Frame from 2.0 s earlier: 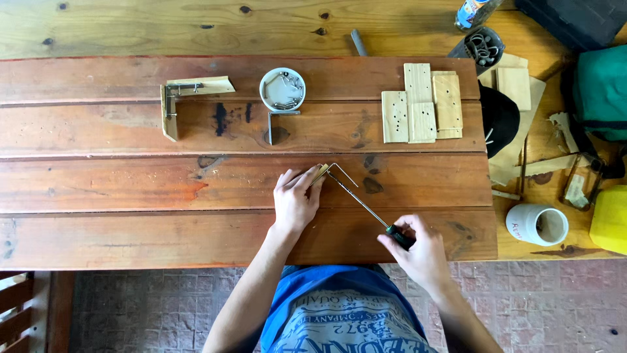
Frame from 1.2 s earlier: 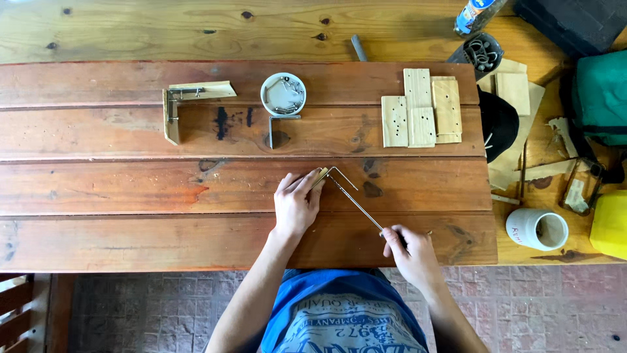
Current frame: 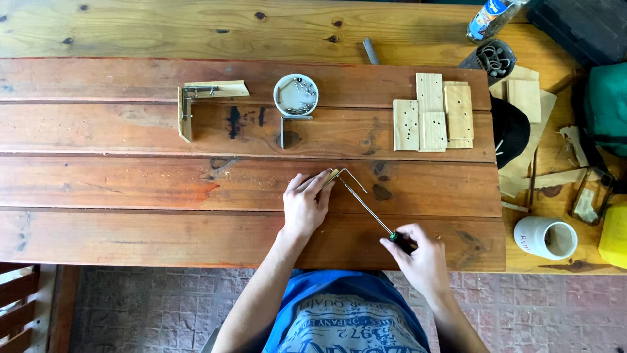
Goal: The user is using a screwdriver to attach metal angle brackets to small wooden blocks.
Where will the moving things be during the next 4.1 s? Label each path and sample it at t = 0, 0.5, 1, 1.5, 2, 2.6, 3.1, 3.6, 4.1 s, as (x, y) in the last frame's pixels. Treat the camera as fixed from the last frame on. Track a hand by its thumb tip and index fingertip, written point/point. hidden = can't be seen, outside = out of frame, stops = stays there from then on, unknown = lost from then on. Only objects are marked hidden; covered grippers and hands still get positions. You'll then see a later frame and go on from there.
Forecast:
screwdriver with black and green handle: (379, 221) (379, 219) (379, 219) (382, 224) (377, 224) (372, 221) (374, 220) (463, 211) (476, 205)
small wooden block with metal angle bracket: (330, 178) (330, 178) (330, 179) (333, 180) (331, 179) (330, 177) (332, 175) (376, 176) (405, 178)
left hand: (329, 181)/(328, 171) (331, 182)/(331, 172) (331, 181)/(330, 173) (334, 183)/(334, 173) (333, 182)/(332, 174) (332, 181)/(332, 173) (334, 178)/(333, 171) (376, 167)/(377, 163) (402, 175)/(401, 169)
right hand: (383, 243)/(396, 236) (386, 238)/(395, 235) (386, 239)/(392, 235) (396, 232)/(384, 239) (384, 241)/(381, 235) (377, 242)/(376, 232) (383, 238)/(378, 236) (457, 228)/(463, 223) (470, 216)/(475, 212)

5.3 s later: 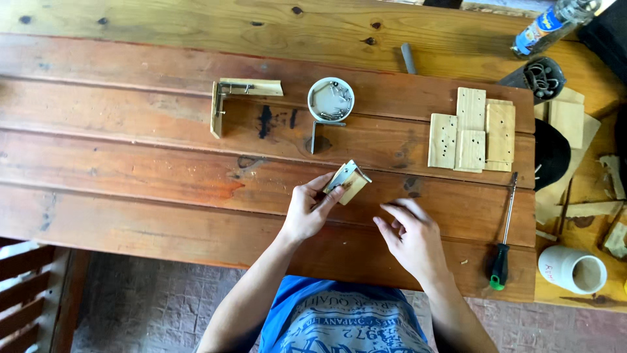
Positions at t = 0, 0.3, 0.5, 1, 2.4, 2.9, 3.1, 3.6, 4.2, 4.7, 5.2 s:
small wooden block with metal angle bracket: (347, 182) (329, 175) (319, 163) (314, 165) (390, 199) (400, 205) (398, 203) (416, 198) (406, 198) (424, 196) (465, 197)
small metal screw: hidden hidden hidden (348, 98) (388, 210) (403, 218) (404, 216) (412, 212) (412, 207) (411, 204) (454, 202)
left hand: (343, 186)/(344, 172) (326, 180)/(326, 166) (314, 172)/(311, 158) (311, 168)/(311, 155) (381, 213)/(386, 192) (388, 220)/(393, 197) (390, 216)/(394, 196) (403, 214)/(413, 194) (391, 213)/(396, 196) (408, 203)/(413, 185) (455, 205)/(455, 186)
right hand: (379, 218)/(381, 208) (361, 193)/(366, 185) (355, 173)/(351, 164) (346, 103)/(349, 94) (394, 216)/(391, 213) (405, 220)/(406, 219) (410, 218)/(406, 219) (414, 211)/(412, 213) (410, 210)/(406, 228) (443, 234)/(443, 254) (501, 255)/(517, 249)

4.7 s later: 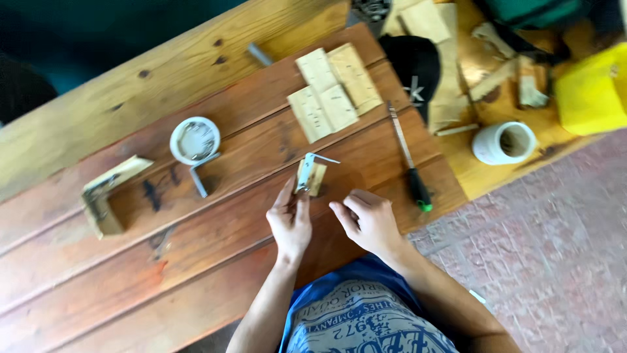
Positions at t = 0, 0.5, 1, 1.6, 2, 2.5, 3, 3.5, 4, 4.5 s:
screwdriver with black and green handle: (409, 158) (409, 157) (364, 180) (314, 243) (314, 245) (317, 242) (317, 241) (317, 243) stops
small wooden block with metal angle bracket: (311, 176) (345, 154) (276, 191) (246, 214) stops
small metal screw: (305, 189) (338, 164) (298, 193) (254, 225) stops
left hand: (301, 190)/(297, 172) (339, 167)/(331, 150) (276, 213)/(265, 196) (250, 232)/(239, 220) stops
right hand: (335, 202)/(349, 217) (413, 179)/(421, 166) (378, 201)/(374, 189) (335, 257)/(326, 245) (332, 260)/(323, 248) (333, 252)/(330, 249) (335, 249)/(330, 247) (335, 253)/(330, 242) (330, 260)/(329, 252) (324, 266)/(326, 251)

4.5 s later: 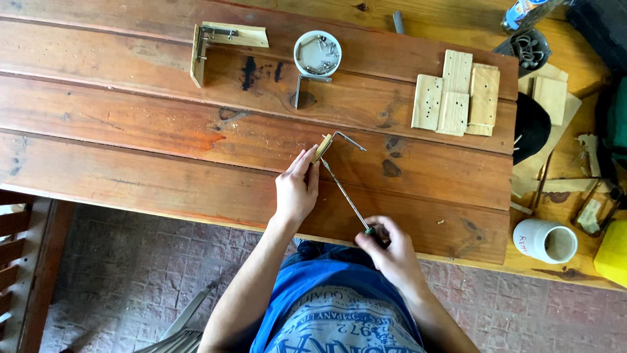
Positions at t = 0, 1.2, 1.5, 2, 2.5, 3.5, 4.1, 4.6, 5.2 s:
right hand: (359, 235)/(364, 224) (377, 224)/(363, 233) (369, 232)/(372, 233) (373, 227)/(370, 236) (378, 221)/(369, 236) (364, 232)/(378, 216) (372, 228)/(380, 224) (369, 230)/(381, 226) (374, 222)/(370, 227)

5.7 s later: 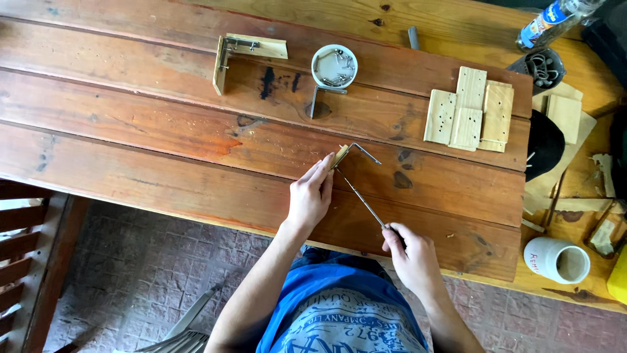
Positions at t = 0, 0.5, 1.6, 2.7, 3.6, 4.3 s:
screwdriver with black and green handle: (380, 221) (377, 216) (376, 219) (498, 222) (510, 206) (510, 206)
small wooden block with metal angle bracket: (339, 157) (339, 156) (341, 159) (425, 176) (391, 182) (387, 180)
left hand: (328, 173)/(333, 156) (330, 171)/(336, 152) (328, 171)/(333, 156) (413, 177)/(419, 172) (380, 175)/(384, 177) (381, 172)/(386, 155)
right hand: (386, 231)/(384, 239) (382, 227)/(379, 228) (378, 235)/(379, 224) (488, 235)/(499, 232) (428, 198)/(436, 182) (411, 192)/(413, 173)

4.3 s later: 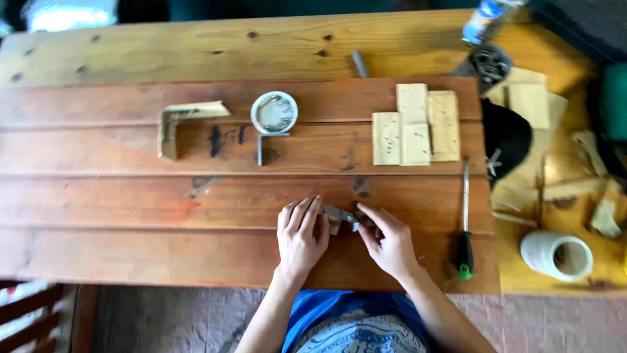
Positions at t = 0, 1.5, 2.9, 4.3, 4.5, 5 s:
small wooden block with metal angle bracket: (331, 219) (322, 221) (310, 220) (297, 228) stops
flat wooden block with drilled holes: (386, 138) (380, 154) (359, 220) (331, 231) stops
left hand: (322, 213)/(322, 196) (336, 230)/(320, 199) (305, 236)/(298, 200) (321, 250)/(307, 201) (321, 247)/(308, 200) (318, 243)/(309, 200)
right hand: (362, 225)/(357, 206) (360, 182)/(384, 167) (370, 238)/(370, 205) (335, 247)/(332, 222) (335, 246)/(332, 226) (332, 244)/(329, 234)

